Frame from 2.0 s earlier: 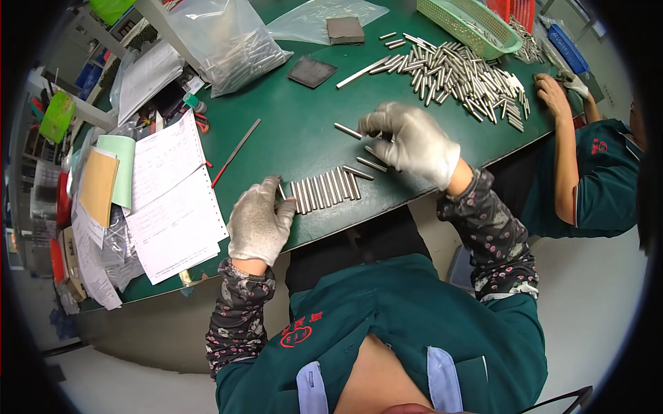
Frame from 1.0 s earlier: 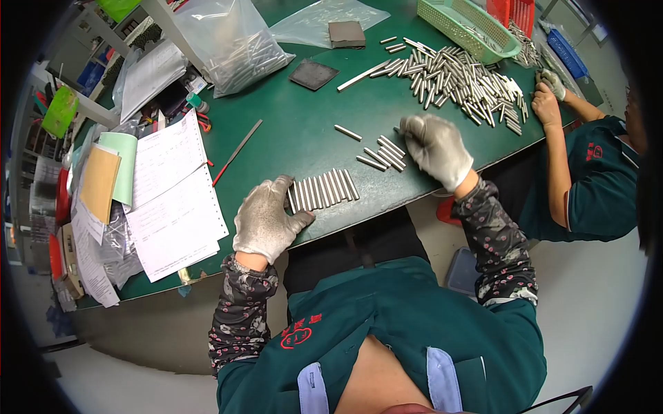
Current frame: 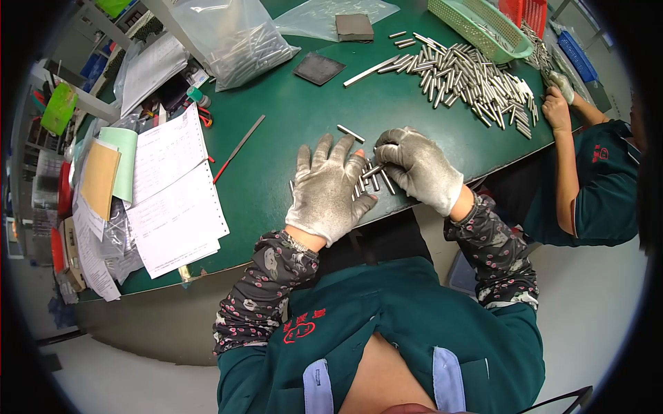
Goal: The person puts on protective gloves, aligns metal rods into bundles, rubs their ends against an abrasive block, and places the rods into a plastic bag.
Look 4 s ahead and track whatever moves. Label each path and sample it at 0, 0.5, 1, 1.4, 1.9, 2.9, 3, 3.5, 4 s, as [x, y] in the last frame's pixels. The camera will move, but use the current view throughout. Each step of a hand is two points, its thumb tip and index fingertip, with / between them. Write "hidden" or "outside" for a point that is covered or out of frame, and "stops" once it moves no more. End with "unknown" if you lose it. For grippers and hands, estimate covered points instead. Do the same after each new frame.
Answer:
bundle of short metal rods: [342, 184] [343, 184] [341, 183] [337, 186] [352, 183] [367, 187] [367, 187] [340, 184] [352, 182]
left hand: [368, 202]/[356, 153] [385, 195]/[364, 150] [366, 199]/[350, 134] [331, 215]/[316, 158] [376, 218]/[370, 160] [414, 202]/[405, 155] [409, 212]/[408, 155] [344, 212]/[329, 154] [367, 195]/[351, 151]
right hand: [388, 169]/[379, 158] [418, 155]/[404, 153] [393, 169]/[379, 148] [395, 191]/[381, 157] [407, 200]/[402, 162] [401, 180]/[386, 172] [408, 176]/[393, 179] [408, 166]/[405, 143] [393, 194]/[387, 156]

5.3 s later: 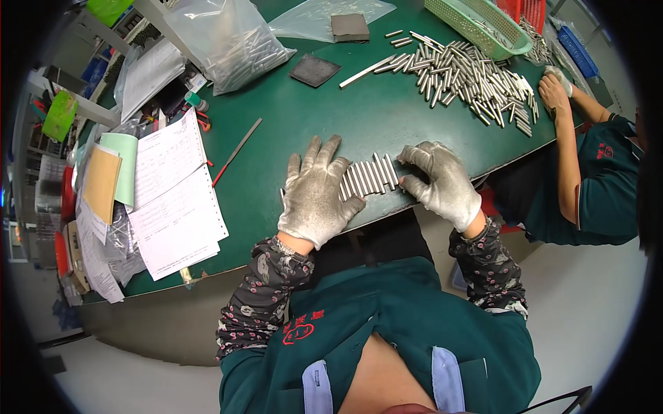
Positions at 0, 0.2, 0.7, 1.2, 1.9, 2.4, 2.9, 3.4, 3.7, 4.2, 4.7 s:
single short metal rod: hidden hidden [375, 183] [383, 192] [375, 179] [373, 183] hidden hidden hidden [334, 197] [393, 171]
left hand: [356, 204]/[343, 166] [357, 202]/[344, 167] [396, 210]/[379, 169] [376, 193]/[379, 169] [375, 186]/[368, 174] [342, 161]/[365, 186] [376, 190]/[377, 185] [362, 189]/[368, 180] [368, 208]/[370, 221] [320, 207]/[313, 207] [381, 175]/[376, 161]
right hand: [406, 182]/[404, 158] [405, 179]/[405, 156] [380, 185]/[366, 188] [395, 198]/[372, 200] [390, 176]/[380, 175] [393, 183]/[382, 178] [380, 183]/[378, 175] [375, 209]/[350, 178] [366, 223]/[372, 211] [428, 166]/[420, 165] [415, 186]/[412, 168]

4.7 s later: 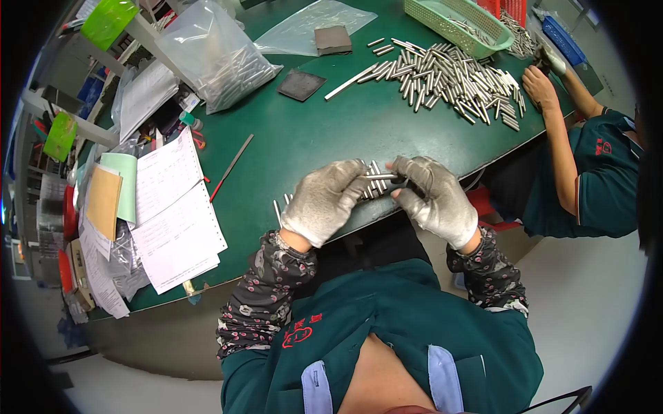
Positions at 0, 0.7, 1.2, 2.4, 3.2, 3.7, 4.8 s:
bundle of short metal rods: [340, 193] [343, 191] [335, 191] [336, 192] [320, 199] [338, 196] [332, 185]
left hand: [365, 181]/[360, 169] [376, 200]/[365, 160] [332, 223]/[319, 160] [324, 232]/[304, 166] [309, 235]/[281, 176] [356, 227]/[334, 167] [338, 216]/[321, 153]
right hand: [399, 189]/[395, 172] [402, 189]/[400, 174] [392, 209]/[385, 179] [397, 206]/[392, 172] [381, 214]/[373, 182] [361, 223]/[341, 171] [378, 191]/[356, 138]

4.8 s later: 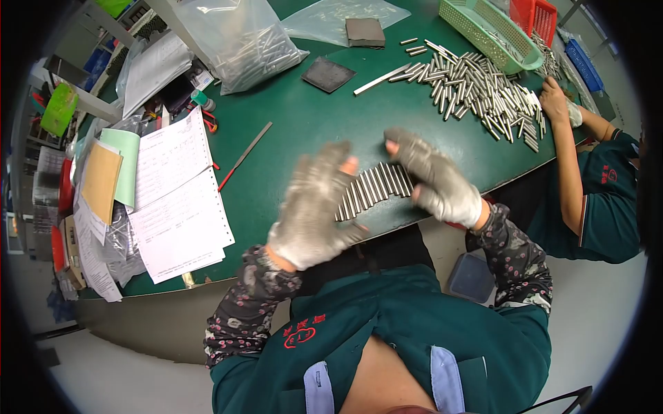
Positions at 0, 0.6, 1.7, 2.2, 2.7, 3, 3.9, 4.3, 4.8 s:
bundle of short metal rods: [363, 191] [344, 204] [357, 271] [341, 225] [330, 158] [358, 135] [302, 137] [305, 132] [319, 129]
left hand: [362, 222]/[353, 155] [356, 211]/[339, 192] [333, 252]/[371, 230] [378, 242]/[370, 192] [354, 174]/[342, 150] [371, 175]/[377, 137] [279, 109]/[314, 87] [273, 113]/[311, 95] [283, 111]/[319, 92]
right hand: [413, 205]/[390, 143] [337, 196]/[327, 167] [344, 258]/[331, 254] [332, 238]/[336, 214] [311, 190]/[331, 124] [342, 134]/[340, 128] [281, 126]/[298, 100] [292, 95]/[303, 78] [384, 117]/[378, 108]

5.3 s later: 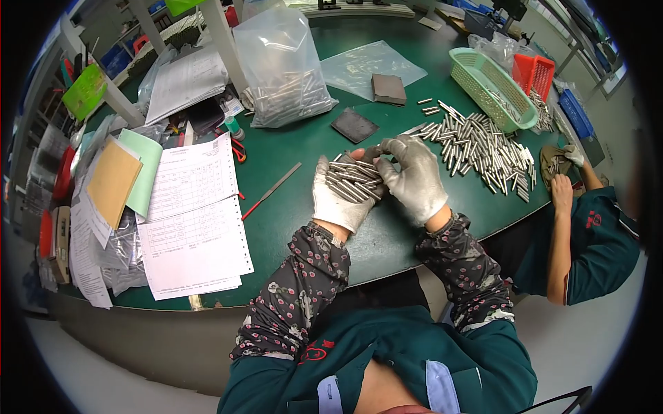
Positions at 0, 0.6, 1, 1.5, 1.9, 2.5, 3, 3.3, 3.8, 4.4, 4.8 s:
bundle of short metal rods: [353, 179] [353, 177] [351, 178] [348, 175] [357, 179] [311, 171] [318, 163] [260, 47] [255, 39] hidden hidden
left hand: [322, 156]/[360, 149] [315, 154]/[360, 152] [327, 154]/[358, 154] [317, 155]/[347, 150] [325, 154]/[360, 155] [280, 155]/[301, 147] [287, 144]/[311, 137] [219, 27]/[246, 18] [224, 6]/[246, 9] outside [198, 165]/[202, 159]
right hand: [381, 163]/[378, 152] [375, 177]/[373, 162] [372, 180]/[366, 168] [403, 200]/[404, 182] [388, 163]/[383, 145] [350, 162]/[351, 156] [375, 153]/[380, 146] [416, 187]/[414, 187] [426, 195]/[423, 194] [426, 192]/[423, 189] [421, 187]/[420, 185]

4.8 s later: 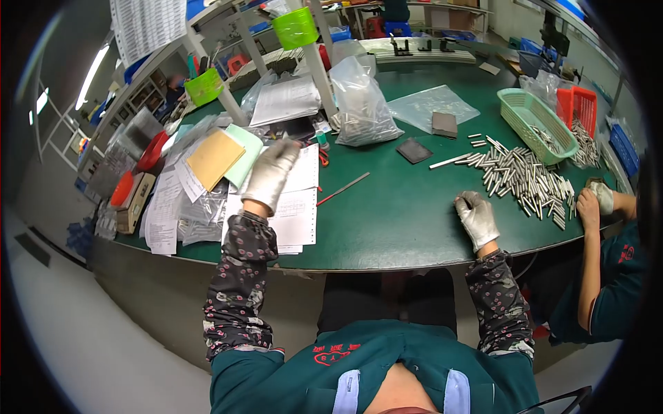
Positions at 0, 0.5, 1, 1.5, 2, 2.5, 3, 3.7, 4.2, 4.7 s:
clear plastic bag of metal rods: [363, 106] [363, 106] [365, 109] [364, 110] [367, 114] [377, 135] [382, 136] [379, 140] [383, 149] [374, 140]
dirty white cloth: hidden hidden hidden hidden hidden [323, 91] [353, 131] [346, 120] [351, 128] [351, 128]
left hand: [297, 146]/[299, 146] [312, 146]/[309, 143] [339, 93]/[345, 77] [335, 95]/[343, 76] [340, 125]/[345, 114] [360, 137]/[360, 134] [364, 132]/[362, 128] [363, 138]/[364, 130] [368, 152]/[369, 143] [358, 124]/[356, 120]
right hand: [459, 200]/[459, 199] [449, 203]/[451, 199] [451, 202]/[452, 200] [452, 203]/[453, 202] [428, 141]/[418, 119] [353, 64]/[356, 73] [364, 126]/[366, 126] [357, 111]/[360, 111] [368, 127]/[363, 127] [371, 77]/[368, 78]

